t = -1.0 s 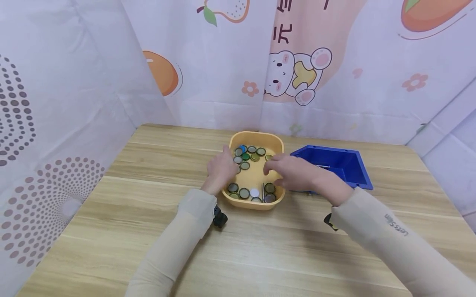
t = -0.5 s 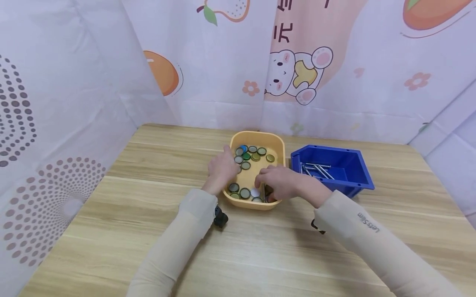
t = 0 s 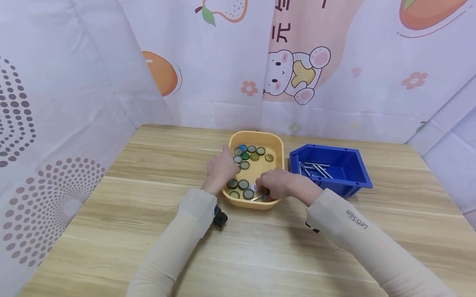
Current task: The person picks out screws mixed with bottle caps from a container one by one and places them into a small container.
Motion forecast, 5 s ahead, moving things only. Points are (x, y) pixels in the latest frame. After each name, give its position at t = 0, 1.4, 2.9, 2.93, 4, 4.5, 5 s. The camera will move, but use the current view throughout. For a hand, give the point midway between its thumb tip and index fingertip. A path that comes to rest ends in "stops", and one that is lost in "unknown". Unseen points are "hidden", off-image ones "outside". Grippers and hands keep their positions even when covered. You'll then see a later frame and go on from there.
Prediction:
long silver screw: (260, 196) (254, 190) (255, 171) (256, 170) (302, 140) (315, 140) (329, 150)
right hand: (268, 198) (266, 193) (264, 176) (264, 175) (310, 147) (324, 147) (340, 155)

